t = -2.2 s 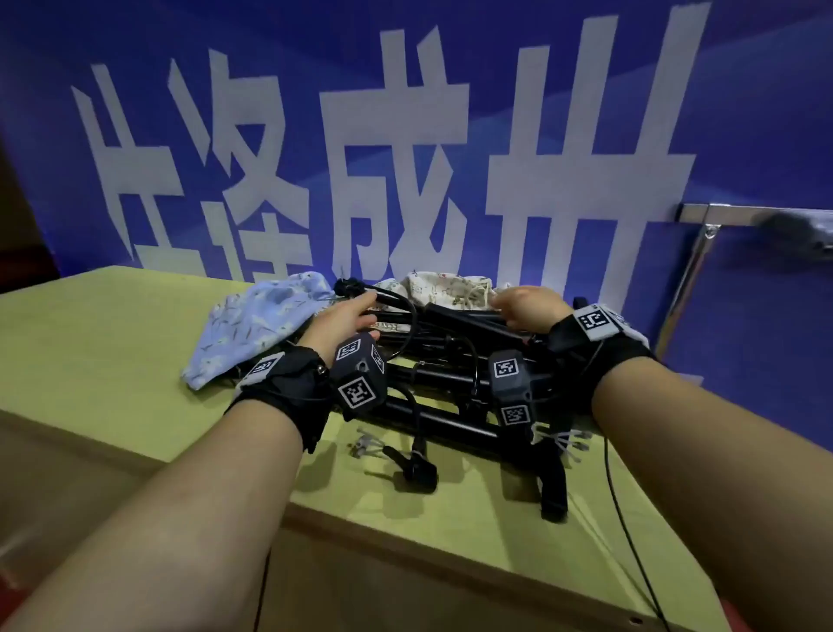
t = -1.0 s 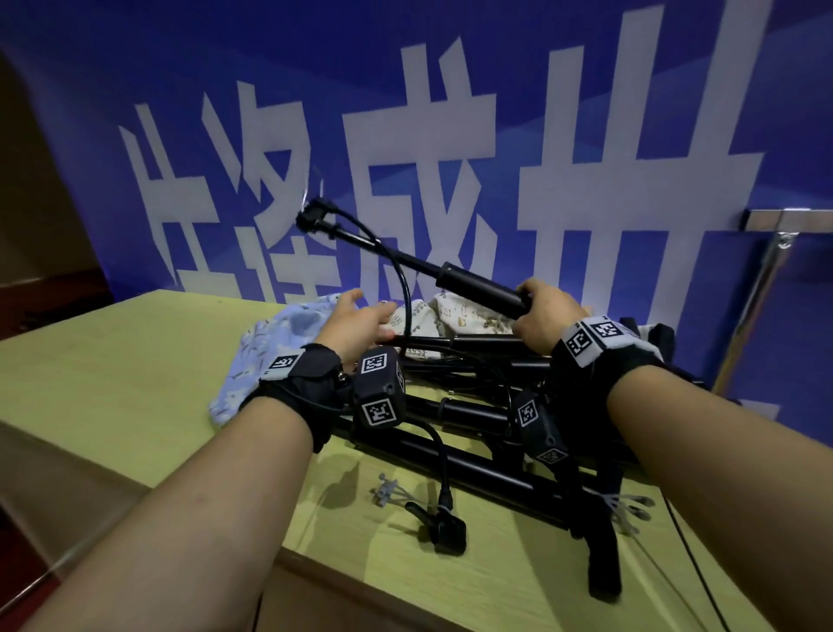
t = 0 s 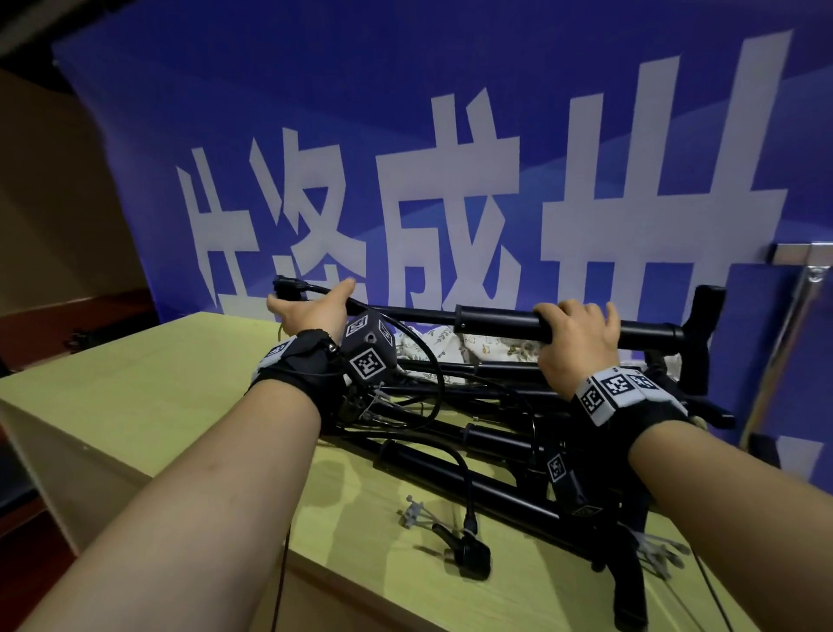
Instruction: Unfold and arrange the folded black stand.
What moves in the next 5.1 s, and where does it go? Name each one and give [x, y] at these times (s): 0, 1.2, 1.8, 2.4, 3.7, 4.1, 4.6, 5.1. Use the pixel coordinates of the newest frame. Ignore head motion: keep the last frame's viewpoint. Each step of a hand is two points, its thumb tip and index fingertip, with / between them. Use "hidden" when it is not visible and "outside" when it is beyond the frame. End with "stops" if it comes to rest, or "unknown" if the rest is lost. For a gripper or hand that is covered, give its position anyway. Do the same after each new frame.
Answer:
black stand (hand pump with hose): [508, 323] [525, 339] [521, 338] [447, 300] [359, 306] [382, 315] [395, 335] [368, 344]
left hand: [347, 281]/[279, 297] [439, 333]/[400, 296] [474, 309]/[436, 298] [382, 291]/[340, 297] [428, 280]/[434, 289] [433, 292]/[442, 298] [457, 325]/[460, 326] [463, 331]/[470, 332]
right hand: [550, 337]/[535, 304] [537, 348]/[517, 318] [515, 349]/[500, 322] [556, 309]/[557, 297] [496, 332]/[485, 336] [504, 317]/[495, 324] [517, 346]/[497, 331] [503, 345]/[486, 335]

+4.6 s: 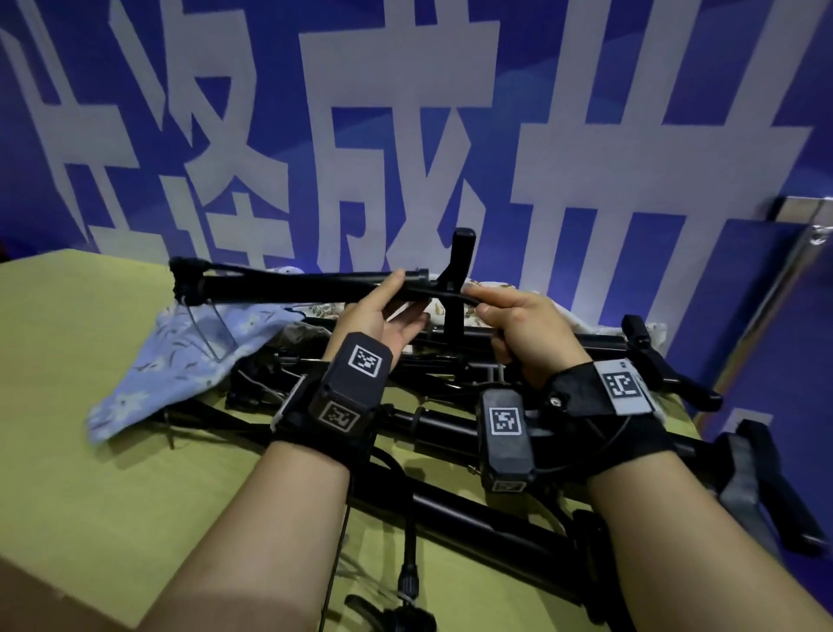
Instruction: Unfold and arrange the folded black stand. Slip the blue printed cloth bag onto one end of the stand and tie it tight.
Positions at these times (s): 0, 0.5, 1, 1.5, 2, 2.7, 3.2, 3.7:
black stand (hand pump with hose): [319, 288] [277, 300] [268, 291] [269, 309] [248, 344] [282, 360] [275, 362] [235, 381]
left hand: [406, 278]/[411, 280] [415, 286]/[424, 289] [416, 291]/[430, 293] [380, 278]/[391, 287] [375, 280]/[396, 291] [463, 349]/[467, 353] [456, 334]/[460, 330] [473, 333]/[470, 335]
right hand: [484, 309]/[459, 288] [467, 308]/[445, 293] [452, 312]/[454, 328] [428, 365]/[430, 370] [443, 334]/[436, 349] [491, 280]/[448, 293] [544, 283]/[534, 292] [636, 330]/[630, 338]

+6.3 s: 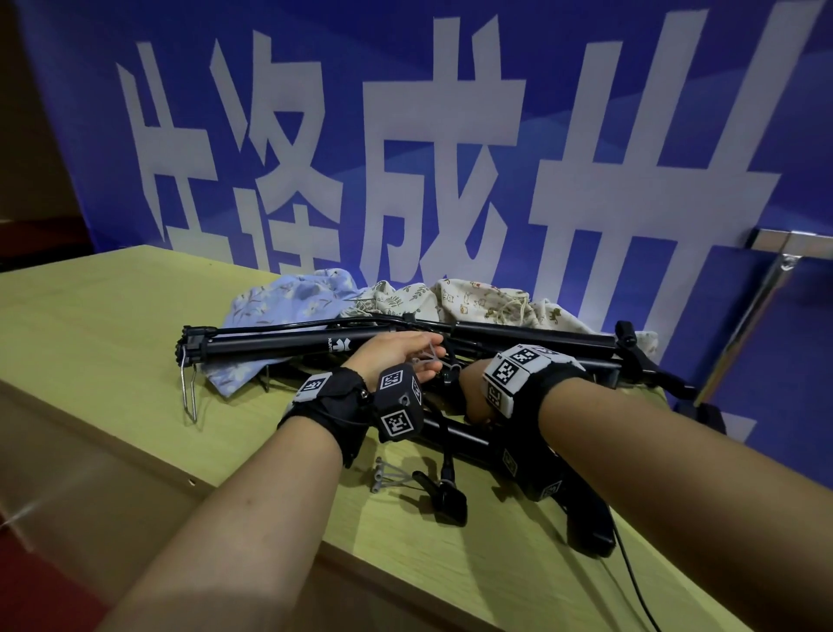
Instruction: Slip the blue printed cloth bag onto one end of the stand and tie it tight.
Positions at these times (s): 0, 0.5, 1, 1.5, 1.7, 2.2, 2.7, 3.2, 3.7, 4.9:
left hand: [427, 336]/[441, 339] [450, 322]/[466, 327] [464, 314]/[476, 313] [457, 314]/[467, 314] [453, 319]/[464, 318] [453, 321]/[464, 318] [450, 319]/[461, 316] [449, 318]/[460, 314] [452, 318]/[459, 317] [410, 283]/[418, 282]
right hand: [468, 418]/[473, 407] [506, 315]/[505, 320] [486, 315]/[483, 311] [490, 319]/[490, 316] [488, 320]/[489, 318] [478, 326]/[480, 324] [479, 323]/[478, 324] [477, 324]/[477, 326] [480, 318]/[476, 317] [487, 310]/[478, 323]

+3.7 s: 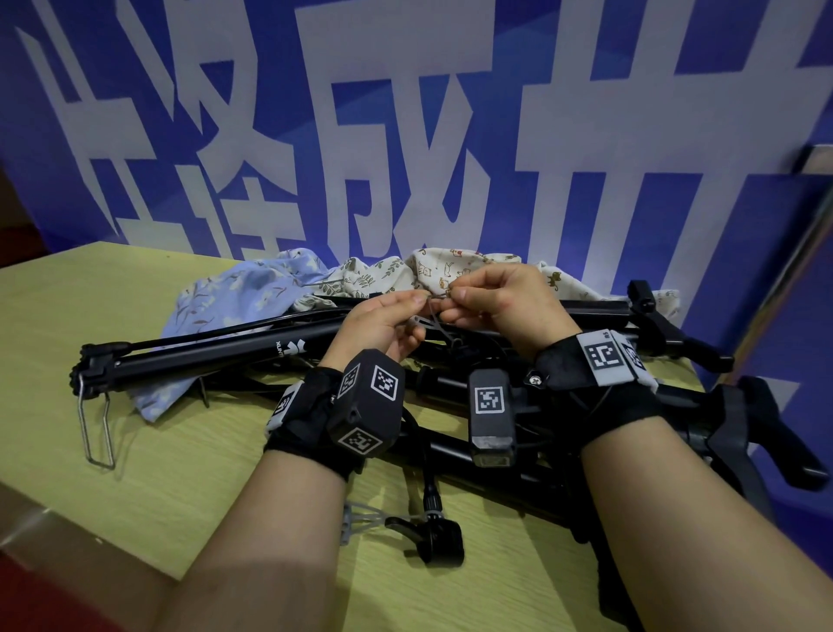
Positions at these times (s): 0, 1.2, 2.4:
black stand (hand pump with hose): [242, 353] [242, 353] [282, 335]
left hand: [422, 298]/[431, 296] [366, 259]/[377, 256] [306, 297]/[314, 309]

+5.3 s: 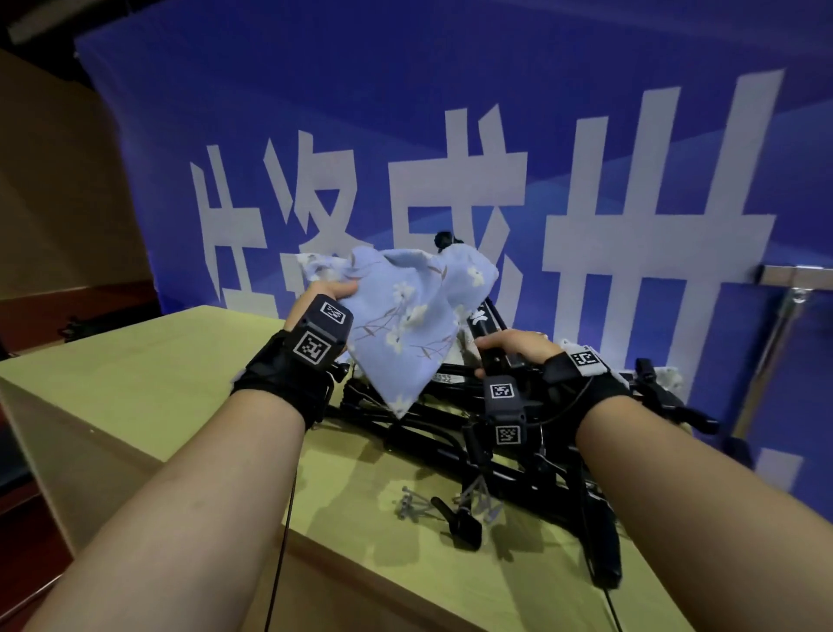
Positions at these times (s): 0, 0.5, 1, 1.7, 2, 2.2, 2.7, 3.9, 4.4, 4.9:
black stand (hand pump with hose): [484, 317] [520, 301] [486, 329] [510, 329] [516, 339] [528, 333] [543, 330] [636, 327] [648, 342] [666, 350]
blue printed cloth bag: [404, 313] [424, 371] [419, 430] [463, 413] [472, 411] [478, 397] [459, 388] [451, 395] [450, 397] [446, 392]
left hand: [360, 288]/[363, 293] [379, 345]/[376, 333] [501, 339]/[483, 357] [484, 368]/[488, 360] [487, 382]/[492, 357] [468, 365]/[482, 343] [442, 334]/[445, 342] [429, 375]/[439, 346] [420, 375]/[434, 352] [411, 363]/[420, 341]
right hand: [476, 345]/[482, 352] [520, 312]/[508, 333] [491, 381]/[483, 366] [497, 365]/[497, 359] [499, 365]/[491, 366] [507, 366]/[507, 362] [516, 351]/[512, 350] [554, 326]/[552, 324] [558, 329]/[557, 334] [570, 331]/[572, 332]

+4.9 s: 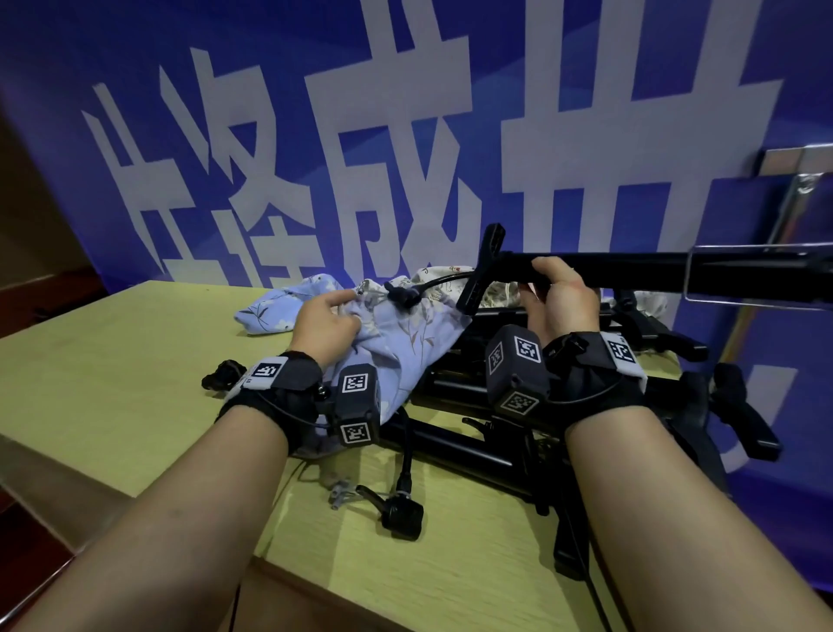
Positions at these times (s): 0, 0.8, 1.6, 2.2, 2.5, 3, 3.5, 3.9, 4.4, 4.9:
black stand (hand pump with hose): [644, 271] [632, 262] [523, 257] [532, 277] [458, 281] [440, 280] [410, 255] [365, 253] [331, 283] [303, 282]
blue printed cloth bag: [397, 349] [402, 355] [368, 340] [386, 344] [388, 341] [387, 334] [361, 332] [255, 404] [343, 378] [337, 360]
left hand: [347, 323]/[358, 295] [386, 323]/[416, 280] [361, 300]/[388, 249] [381, 315]/[423, 273] [379, 294]/[418, 250] [381, 278]/[414, 235] [350, 255]/[380, 200] [383, 172]/[363, 209] [340, 207]/[336, 214] [303, 200]/[309, 207]
right hand: [529, 262]/[534, 262] [509, 236]/[518, 242] [439, 267]/[440, 286] [439, 273]/[429, 282] [455, 228]/[448, 264] [434, 266]/[440, 273] [380, 259]/[416, 250] [331, 275]/[367, 224] [365, 355]/[417, 308] [380, 301]/[370, 329]

